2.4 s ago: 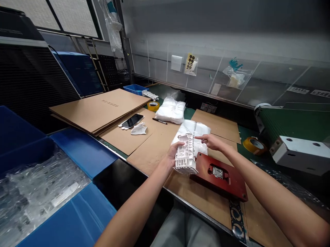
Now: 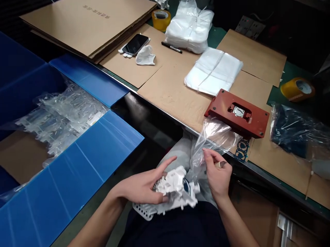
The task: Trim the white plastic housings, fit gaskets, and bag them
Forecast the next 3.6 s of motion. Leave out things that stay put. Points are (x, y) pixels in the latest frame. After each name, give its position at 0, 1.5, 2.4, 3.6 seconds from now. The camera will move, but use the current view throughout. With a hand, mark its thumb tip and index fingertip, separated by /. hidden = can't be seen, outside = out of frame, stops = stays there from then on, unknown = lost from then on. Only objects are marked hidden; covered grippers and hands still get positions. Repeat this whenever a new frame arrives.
white plastic housing: (170, 190) (169, 174) (175, 177) (181, 159)
clear plastic bag: (210, 143) (191, 146) (193, 159) (179, 154)
utility knife: (221, 165) (207, 162) (211, 166) (202, 166)
left hand: (165, 201)/(173, 157) (168, 160)/(169, 158) (180, 164)/(173, 160) (171, 149)/(171, 157)
right hand: (205, 152)/(203, 150) (193, 157)/(194, 151) (201, 160)/(196, 155) (188, 160)/(192, 162)

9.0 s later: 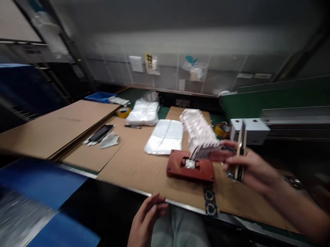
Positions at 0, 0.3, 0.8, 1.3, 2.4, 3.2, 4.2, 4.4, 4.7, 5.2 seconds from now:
white plastic housing: (199, 132) (138, 241) outside outside outside outside outside outside outside outside
utility knife: (241, 151) (183, 245) (182, 234) (184, 232) (185, 232) (186, 228) (184, 236) (185, 233) stops
left hand: (156, 206)/(159, 198) (119, 228)/(143, 213) outside/(162, 242) outside/(167, 243) outside outside/(150, 246) outside outside/(143, 246) outside/(148, 239) outside/(148, 243)
right hand: (225, 161)/(220, 144) outside (168, 242)/(168, 239) (171, 243)/(173, 239) outside/(172, 243) (185, 237)/(185, 228) (183, 243)/(183, 236) stops

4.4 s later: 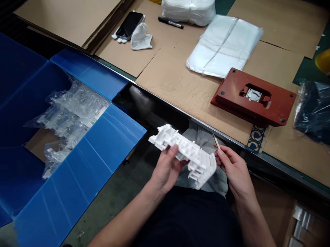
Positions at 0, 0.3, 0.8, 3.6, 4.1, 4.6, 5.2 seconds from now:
white plastic housing: (183, 154) (185, 150) (183, 151) hidden (175, 154) (191, 161) (195, 165)
utility knife: (218, 145) (219, 146) (218, 146) (232, 159) (235, 160) (223, 164) (217, 165)
left hand: (178, 143)/(181, 140) (166, 137)/(184, 138) (165, 140)/(184, 140) unknown
right hand: (218, 150)/(214, 146) (218, 150)/(215, 146) (218, 150)/(214, 147) (249, 176)/(237, 163) (233, 166)/(228, 157) (219, 177)/(200, 173) (208, 223)/(192, 195)

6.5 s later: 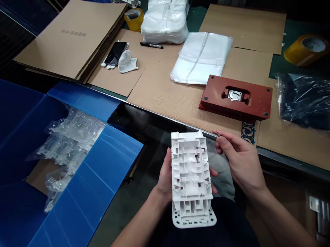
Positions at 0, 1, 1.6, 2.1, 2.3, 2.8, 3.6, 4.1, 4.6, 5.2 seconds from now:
white plastic housing: (191, 177) (189, 161) (176, 151) (156, 148) (154, 148) (154, 148) (155, 148) (153, 149) (151, 147) (150, 142)
utility knife: (221, 138) (219, 153) (217, 141) (216, 166) (214, 167) (214, 167) (215, 166) (211, 163) (207, 169) (214, 171)
left hand: (170, 146)/(208, 155) (177, 151)/(195, 148) (186, 155)/(180, 139) (173, 152)/(154, 133) (175, 155)/(148, 133) (175, 153)/(149, 133) (175, 155)/(148, 135) (172, 152)/(147, 133) (169, 150)/(145, 133) (168, 146)/(147, 129)
right hand: (217, 138)/(214, 131) (205, 154)/(202, 148) (211, 143)/(208, 136) (204, 171)/(203, 153) (201, 170)/(202, 154) (201, 169)/(201, 154) (203, 165)/(202, 155) (194, 178)/(201, 150) (193, 176)/(197, 161) (202, 173)/(205, 167)

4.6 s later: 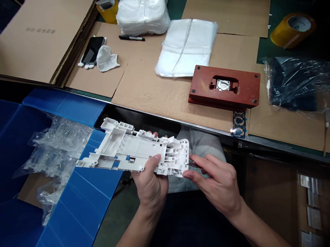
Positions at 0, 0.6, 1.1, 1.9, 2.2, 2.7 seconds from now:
white plastic housing: (137, 150) (135, 146) (176, 189) (180, 209) (183, 207) (186, 192)
utility knife: (199, 166) (207, 165) (240, 145) (228, 137) (225, 144) (209, 142)
left hand: (158, 151)/(130, 136) (155, 147)/(130, 131) (156, 156)/(189, 162) (157, 161)/(204, 184) (159, 166)/(203, 183) (169, 162)/(190, 163)
right hand: (184, 175)/(188, 158) (195, 170)/(199, 163) (218, 157)/(207, 143) (201, 174)/(195, 152) (204, 169)/(203, 156) (200, 145)/(198, 146)

